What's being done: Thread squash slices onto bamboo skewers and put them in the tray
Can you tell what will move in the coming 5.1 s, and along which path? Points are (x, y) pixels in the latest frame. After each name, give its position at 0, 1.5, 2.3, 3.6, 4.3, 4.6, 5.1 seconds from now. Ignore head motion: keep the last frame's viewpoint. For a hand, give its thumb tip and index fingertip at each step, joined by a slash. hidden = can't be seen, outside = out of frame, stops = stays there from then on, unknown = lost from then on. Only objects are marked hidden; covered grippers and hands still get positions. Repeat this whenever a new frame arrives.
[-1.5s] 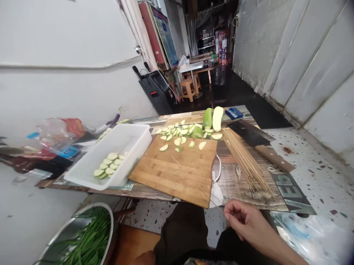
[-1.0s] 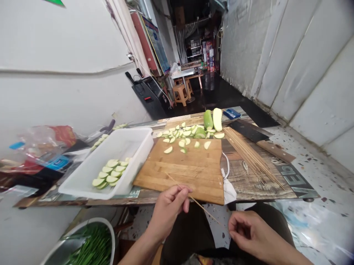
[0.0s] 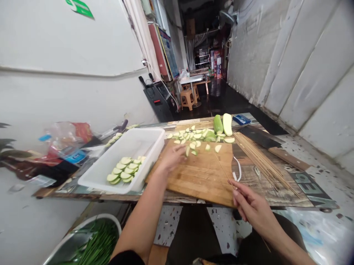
bamboo skewer: (244, 207) (212, 168) stops
half-moon squash slice: (188, 150) (190, 135) (191, 134) (192, 135) (194, 136) (196, 136) (197, 137)
left hand: (187, 149)/(189, 146) (189, 133)/(189, 133) (189, 133)/(189, 133) (191, 134)/(190, 133) (194, 135)/(193, 134) (195, 135)/(193, 135) (196, 136)/(195, 136)
right hand: (233, 191)/(228, 180) (201, 150)/(197, 148) (201, 148)/(197, 148) (202, 150)/(201, 154) (201, 148)/(201, 153) (202, 148)/(201, 152) (202, 146)/(201, 150)

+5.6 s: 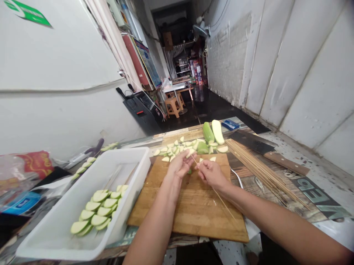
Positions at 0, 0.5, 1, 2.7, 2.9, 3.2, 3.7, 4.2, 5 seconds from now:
bamboo skewer: (212, 186) (213, 184) (209, 182) (216, 178) (214, 180) stops
half-moon squash slice: (191, 153) (195, 154) (190, 159) (198, 155) (195, 158) (192, 160) (191, 164) stops
left hand: (189, 151)/(187, 151) (192, 152)/(190, 151) (182, 148)/(180, 148) (182, 154)/(179, 146) (180, 153)/(178, 146) (175, 150)/(174, 145) (170, 148)/(169, 148) (171, 147)/(169, 148) (175, 148)/(173, 149)
right hand: (197, 164)/(198, 170) (198, 162)/(203, 170) (195, 165)/(194, 169) (201, 158)/(201, 164) (198, 163)/(197, 168) (197, 164)/(195, 169) (195, 167)/(193, 172) stops

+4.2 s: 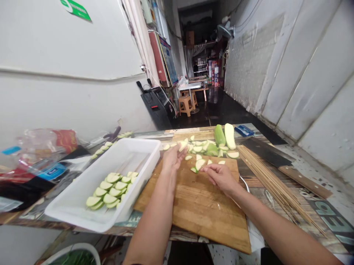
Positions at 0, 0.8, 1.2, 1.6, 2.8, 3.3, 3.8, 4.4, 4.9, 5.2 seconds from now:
half-moon squash slice: (200, 164) (201, 164) (201, 164) (200, 165) (201, 162) (203, 159) (205, 156) (206, 158) (201, 163) (202, 160)
half-moon squash slice: (183, 146) (186, 148) (188, 146) (187, 149) (192, 149) (197, 151) (198, 147) (198, 146) (193, 150) (198, 153)
left hand: (181, 144)/(180, 145) (185, 146)/(183, 146) (185, 144)/(185, 145) (185, 145)/(184, 146) (190, 147)/(189, 147) (195, 149)/(195, 148) (204, 150)/(206, 150) (202, 150)/(205, 151) (190, 145)/(193, 146) (197, 147)/(201, 148)
right hand: (204, 168)/(201, 172) (205, 168)/(203, 172) (203, 169)/(201, 174) (204, 169)/(201, 173) (205, 167)/(203, 172) (206, 164)/(203, 169) (208, 161)/(209, 170) (208, 163)/(207, 170) (204, 168)/(201, 172) (207, 166)/(203, 171)

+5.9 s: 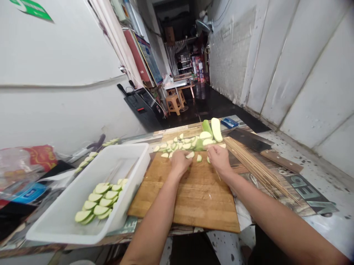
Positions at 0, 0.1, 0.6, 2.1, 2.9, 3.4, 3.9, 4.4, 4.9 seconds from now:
bamboo skewer: (215, 165) (214, 165) (214, 166) (207, 179) stops
half-moon squash slice: (208, 142) (208, 142) (207, 143) (189, 162) stops
half-moon squash slice: (205, 135) (204, 136) (204, 136) (183, 157) stops
half-moon squash slice: (190, 155) (191, 156) (190, 154) (169, 145) stops
left hand: (191, 158)/(191, 156) (191, 159)/(190, 154) (191, 158)/(192, 156) (169, 145)/(168, 144) stops
right hand: (209, 147)/(205, 149) (208, 148)/(204, 149) (208, 148)/(204, 149) (194, 166)/(191, 170) stops

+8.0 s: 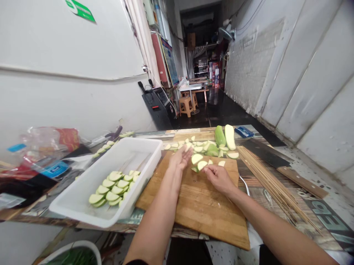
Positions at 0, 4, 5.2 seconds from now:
half-moon squash slice: (202, 165) hidden (207, 172)
half-moon squash slice: (196, 158) hidden (201, 165)
left hand: (186, 146)/(187, 145) (191, 153)/(190, 151) (187, 145)/(189, 144)

